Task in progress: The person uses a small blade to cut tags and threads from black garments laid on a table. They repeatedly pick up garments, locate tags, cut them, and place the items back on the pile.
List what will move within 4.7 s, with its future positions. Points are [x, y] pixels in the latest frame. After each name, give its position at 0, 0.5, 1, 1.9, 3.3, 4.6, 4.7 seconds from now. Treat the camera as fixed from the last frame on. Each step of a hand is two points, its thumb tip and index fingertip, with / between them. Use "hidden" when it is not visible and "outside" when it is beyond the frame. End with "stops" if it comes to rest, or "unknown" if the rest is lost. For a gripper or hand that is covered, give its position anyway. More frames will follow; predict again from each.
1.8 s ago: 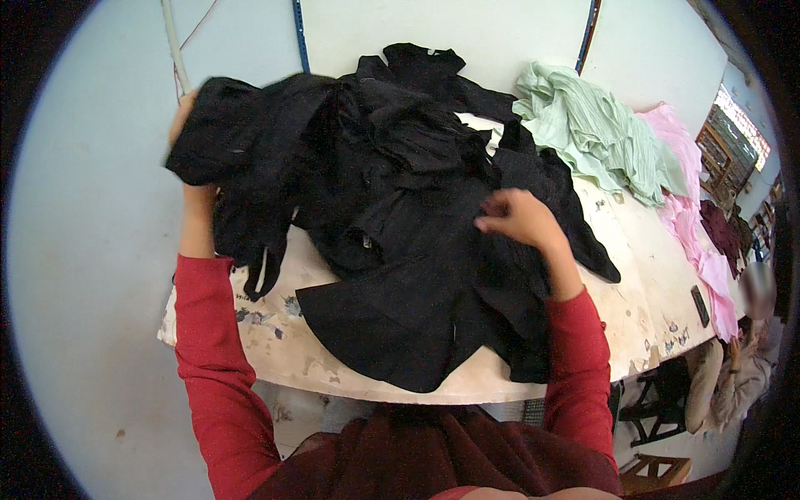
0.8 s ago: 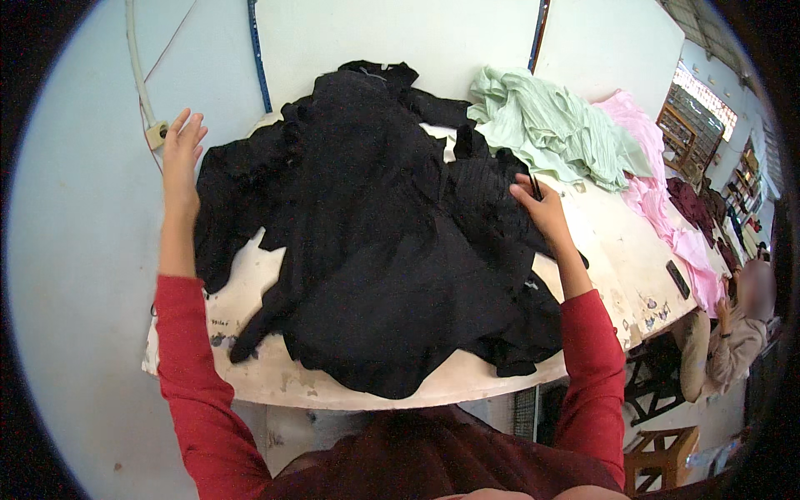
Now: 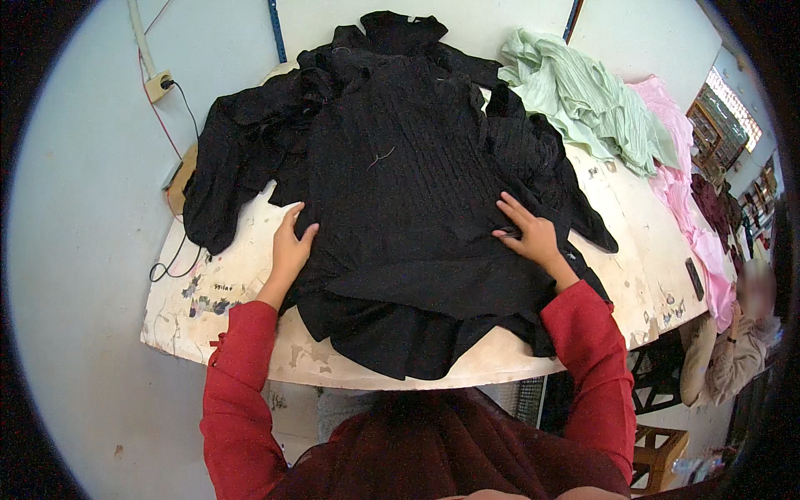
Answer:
black pleated garment: [406, 206] [413, 204] [411, 227] [418, 215] [420, 202] [433, 216] [447, 220]
small thread snips: hidden hidden hidden hidden hidden [603, 251] [642, 227]
left hand: [314, 221]/[299, 200] [322, 237]/[313, 204] [368, 326]/[383, 312] [421, 147]/[389, 131] [343, 218]/[324, 179] [324, 320]/[328, 281] [293, 308]/[298, 275]
right hand: [494, 235]/[498, 203] [519, 238]/[529, 213] [505, 287]/[511, 261] [429, 270]/[437, 254] [500, 226]/[517, 196] [578, 219]/[571, 219] [617, 191]/[606, 201]

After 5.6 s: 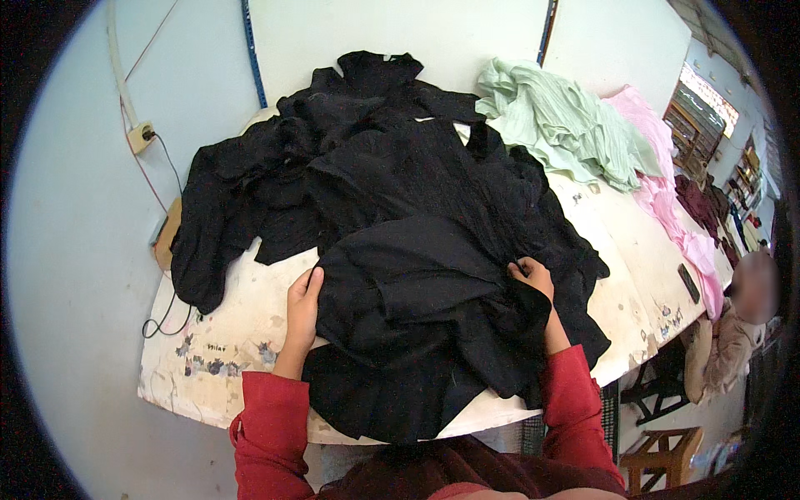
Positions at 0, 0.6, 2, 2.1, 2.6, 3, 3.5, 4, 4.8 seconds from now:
black pleated garment: [419, 244] [404, 258] [395, 265] [402, 288] [402, 262] [422, 285] [387, 253] [386, 295] [425, 307]
small thread snips: [522, 267] [486, 248] [467, 282] [456, 248] [527, 233] [465, 241] [611, 213] [588, 280] [511, 265]
left hand: [319, 268]/[330, 265] [311, 265]/[336, 255] [347, 206]/[351, 209] [372, 240]/[372, 235] [241, 244]/[241, 243] [420, 229]/[420, 208] [132, 125]/[155, 128] [105, 225]/[122, 221] [380, 289]/[375, 233]
right hand: [509, 265]/[518, 268] [457, 258]/[445, 220] [423, 254]/[429, 218] [400, 265]/[402, 206] [496, 250]/[501, 243] [455, 263]/[465, 224] [580, 229]/[576, 213] [548, 277]/[542, 265] [488, 275]/[497, 263]

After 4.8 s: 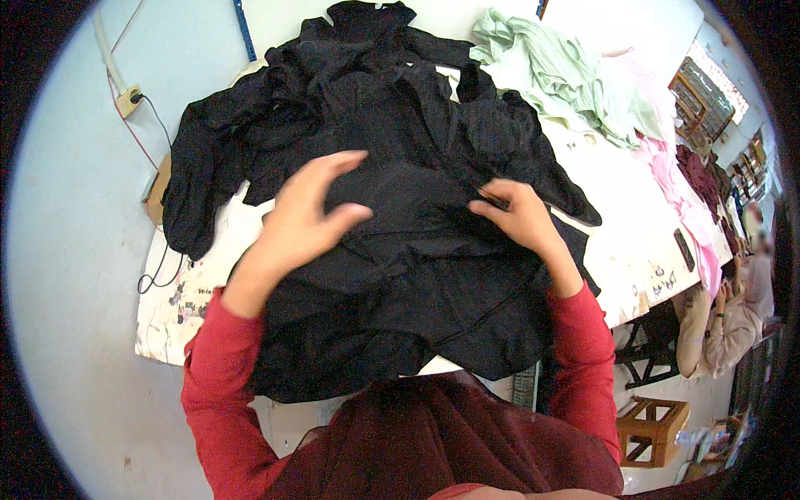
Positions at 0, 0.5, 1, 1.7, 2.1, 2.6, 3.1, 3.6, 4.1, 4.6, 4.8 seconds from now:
black pleated garment: [406, 237] [414, 225] [420, 221] [413, 237] [395, 240] [386, 204] [395, 213] [392, 210] [397, 244] [398, 242] [404, 249]
small thread snips: [495, 199] [546, 207] [562, 194] [550, 218] [567, 164] [559, 103] [534, 124] [510, 143] [646, 237] [590, 286] [556, 310]
left hand: [359, 216]/[353, 161] [292, 149]/[298, 159] [279, 161]/[281, 168] [325, 269]/[287, 186] [224, 219]/[228, 185] [207, 150]/[210, 120] [273, 196]/[271, 188] [272, 218]/[265, 210] [270, 407]/[248, 402] [342, 319]/[315, 274] [339, 330]/[315, 289]
right hand: [471, 208]/[482, 197] [519, 206]/[524, 200] [537, 169]/[541, 166] [521, 218]/[535, 180] [553, 155]/[558, 148] [545, 99]/[556, 96] [484, 133]/[496, 110] [500, 142]/[506, 137] [635, 219]/[628, 224] [499, 252]/[508, 226] [527, 245]/[538, 225]

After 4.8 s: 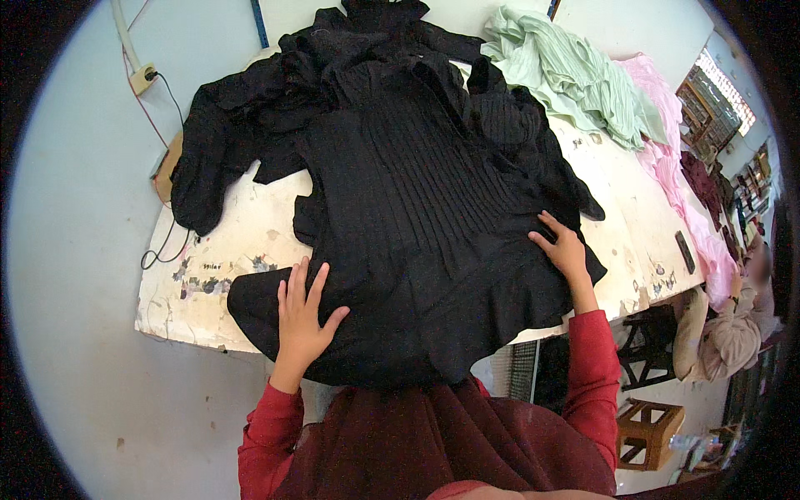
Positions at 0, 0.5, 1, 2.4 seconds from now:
black pleated garment: [412, 231] [414, 236] [428, 248] [413, 244]
small thread snips: [559, 298] [445, 356] [426, 391] [419, 301]
left hand: [344, 308]/[323, 266] [416, 403]/[428, 400] [367, 295]/[371, 290] [354, 276]/[365, 261]
right hand: [531, 235]/[543, 216] [426, 355]/[419, 342] [407, 398]/[398, 388] [398, 309]/[391, 278]

